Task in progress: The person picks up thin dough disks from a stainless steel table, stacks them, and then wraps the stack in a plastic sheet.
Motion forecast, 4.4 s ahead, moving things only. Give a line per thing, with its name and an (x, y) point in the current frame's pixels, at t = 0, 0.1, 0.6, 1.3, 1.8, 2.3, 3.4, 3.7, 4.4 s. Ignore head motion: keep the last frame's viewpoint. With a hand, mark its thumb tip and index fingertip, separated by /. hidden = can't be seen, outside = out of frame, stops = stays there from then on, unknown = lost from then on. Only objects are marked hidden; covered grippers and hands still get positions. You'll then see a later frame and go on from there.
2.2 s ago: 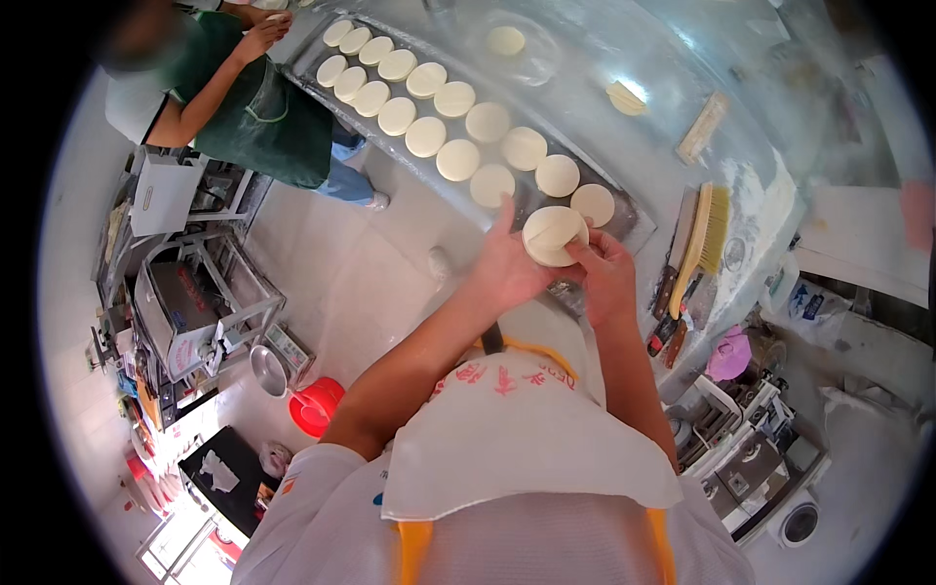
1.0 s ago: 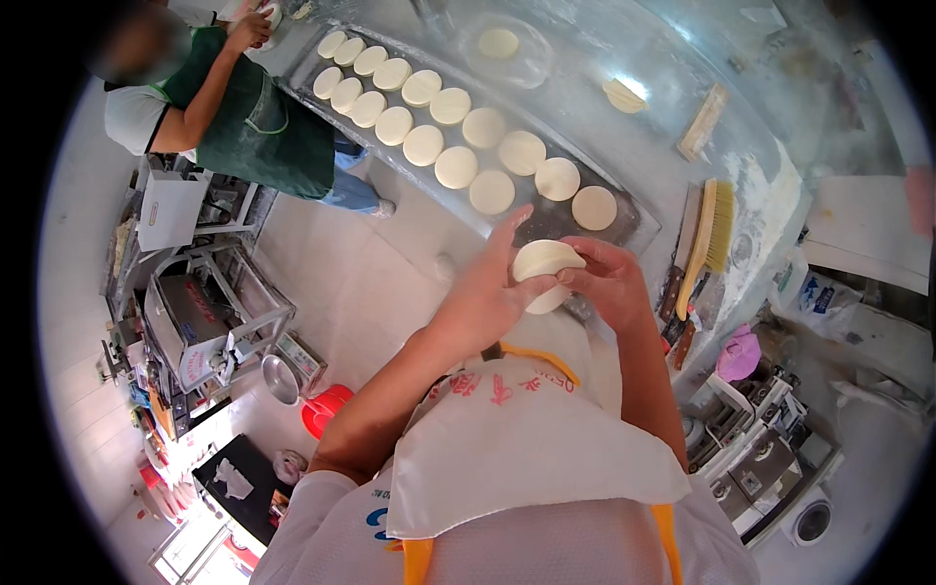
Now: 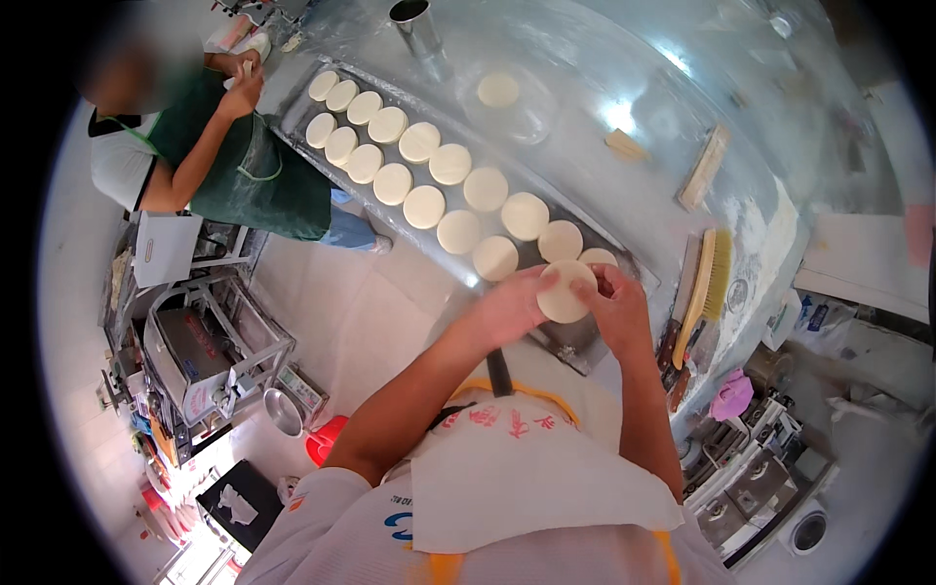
stack of thin dough disks: (566, 291) (552, 271) (533, 117) (544, 124) (534, 113) stops
stack of thin dough disks: (496, 257) (496, 257) (496, 257) (496, 257) (496, 257) (495, 269) (510, 262) (504, 266) (540, 278)
left hand: (551, 265)/(575, 270) (545, 257)/(559, 254) (528, 112)/(532, 122) (537, 128)/(529, 144) (402, 246)/(409, 252) (474, 296)/(482, 299) (497, 259)/(505, 251) (488, 252)/(499, 245) (538, 269)/(531, 255)
right hand: (576, 286)/(580, 275) (564, 264)/(566, 254) (537, 106)/(536, 104) (562, 112)/(565, 105) (563, 248)/(562, 239) (500, 262)/(497, 251) (594, 277)/(583, 276) (592, 282)/(585, 276) (578, 252)/(540, 243)

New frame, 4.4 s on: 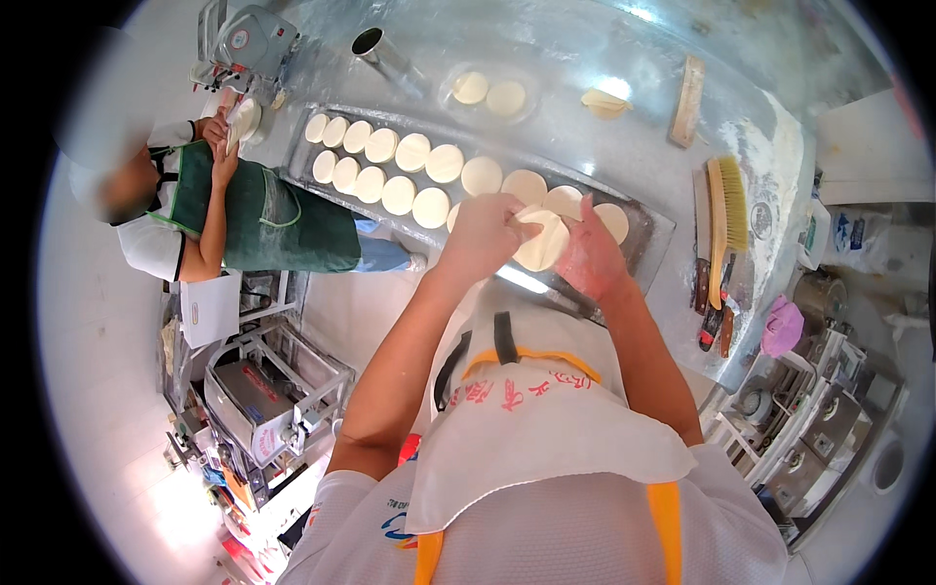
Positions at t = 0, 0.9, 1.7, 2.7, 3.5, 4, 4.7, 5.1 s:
stack of thin dough disks: (538, 238) (586, 246) (564, 251) (542, 162) (519, 159) (616, 162) (560, 167) (560, 153)
left hand: (533, 230)/(525, 220) (525, 247)/(533, 253) (567, 246)/(560, 232) (544, 163)/(569, 155) (525, 168)/(525, 147) (507, 176)/(510, 191) (556, 196)/(568, 165) (543, 169)/(537, 146)
right hand: (568, 205)/(531, 207) (598, 232)/(602, 223) (591, 248)/(562, 238) (552, 177)/(563, 156) (552, 165)/(533, 160) (621, 173)/(625, 156) (571, 192)/(587, 154) (584, 192)/(584, 163)

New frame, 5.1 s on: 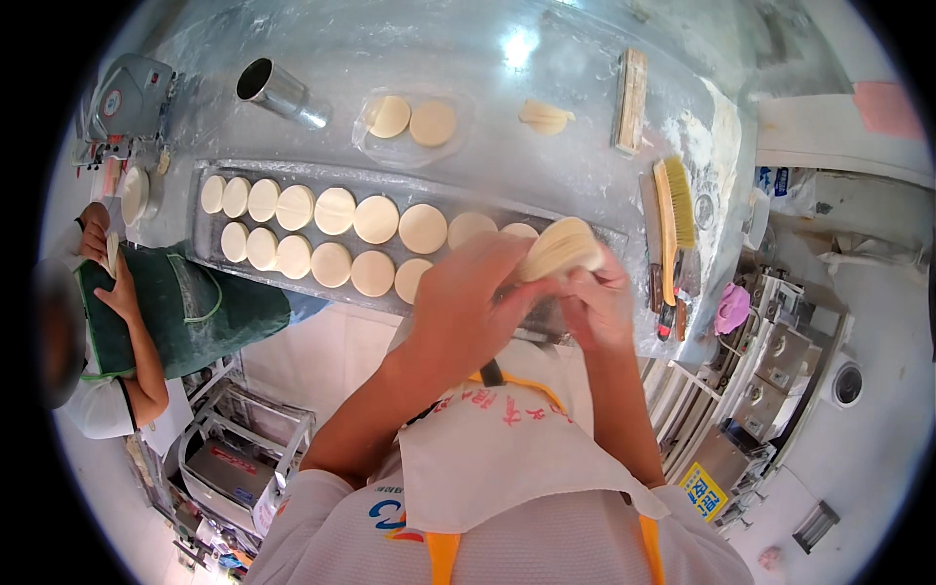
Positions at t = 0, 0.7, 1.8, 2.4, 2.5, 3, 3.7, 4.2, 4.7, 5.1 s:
stack of thin dough disks: (559, 252) (482, 228) (392, 115) stops
stack of thin dough disks: (414, 281) (414, 281) (414, 281) (414, 281) (415, 282) (434, 319) (428, 303) (442, 314) (506, 292) (503, 317)
left hand: (546, 281)/(530, 245) (457, 177)/(491, 185) (386, 115)/(390, 135) (351, 290)/(358, 301) (374, 317)/(380, 324) (430, 327)/(436, 318) (411, 306)/(407, 301) (440, 317)/(430, 309) (409, 319)/(412, 315) (468, 274)/(476, 252)
right hand: (576, 277)/(568, 238) (486, 221)/(488, 202) (394, 101)/(394, 97) (424, 284)/(408, 262) (423, 290)/(405, 266) (438, 315)/(430, 298) (499, 270)/(497, 273) (466, 278)/(437, 285) (518, 282)/(509, 264) (517, 314)/(512, 286)

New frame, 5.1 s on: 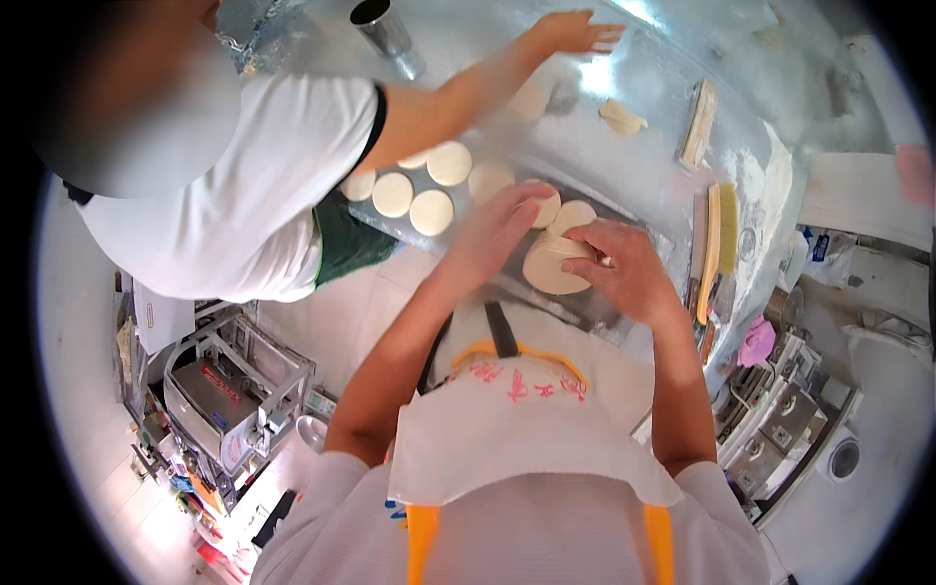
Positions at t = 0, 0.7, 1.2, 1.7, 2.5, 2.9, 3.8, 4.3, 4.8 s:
stack of thin dough disks: (557, 265) (557, 247) (604, 225) (574, 254) (511, 188) (527, 117) (514, 80) (524, 93) (519, 91)
left hand: (536, 211)/(545, 200) (559, 252)/(548, 247) (510, 223)/(511, 240) (563, 266)/(565, 244) (509, 199)/(509, 191) (482, 171)/(486, 167) (500, 80)/(520, 79) (530, 98)/(531, 119) (518, 113)/(517, 136)
right hand: (572, 263)/(572, 238) (573, 253)/(552, 237) (608, 229)/(607, 219) (584, 257)/(583, 236) (535, 191)/(534, 176) (546, 126)/(551, 110) (527, 74)/(525, 72) (531, 88)/(526, 80) (547, 75)/(547, 66)

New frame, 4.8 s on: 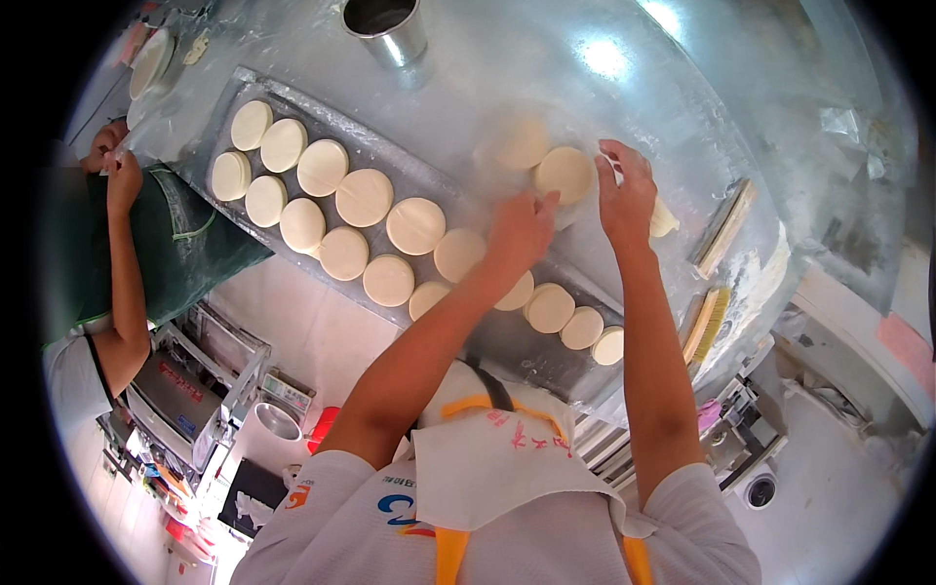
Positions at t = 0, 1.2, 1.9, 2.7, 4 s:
stack of thin dough disks: (430, 301) (435, 322) (452, 367) (498, 398) (475, 378)
left hand: (553, 200)/(543, 221) (438, 345)/(438, 333) (448, 376)/(443, 355) (411, 371)/(428, 361) (475, 395)/(466, 371)
right hand: (603, 162)/(605, 148) (440, 325)/(437, 305) (469, 381)/(459, 349) (499, 408)/(495, 372) (496, 387)/(480, 359)

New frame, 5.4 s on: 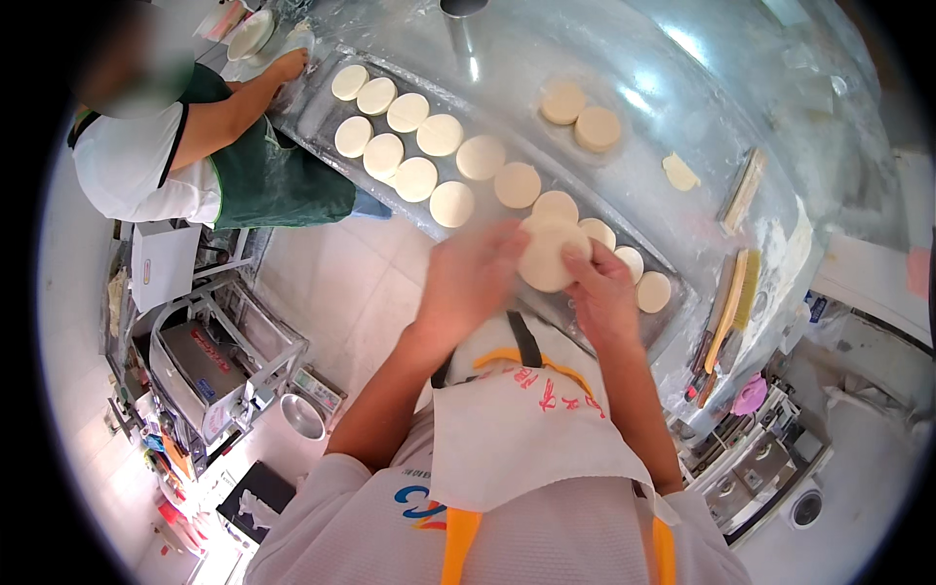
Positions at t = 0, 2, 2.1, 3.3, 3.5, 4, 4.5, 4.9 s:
stack of thin dough disks: (553, 253) (556, 246) (558, 249) (612, 278) (608, 279) (583, 288) (568, 298) (599, 293)
left hand: (517, 240)/(515, 230) (562, 234)/(574, 218) (562, 230)/(579, 220) (577, 299)/(596, 247) (567, 294)/(573, 250) (520, 249)/(545, 251) (567, 229)/(616, 259) (578, 213)/(634, 237)
right hand: (573, 248)/(556, 237) (566, 241)/(565, 226) (567, 246)/(565, 229) (618, 260)/(588, 238) (618, 268)/(591, 244) (588, 282)/(585, 259) (577, 288)/(584, 240) (627, 331)/(627, 296)

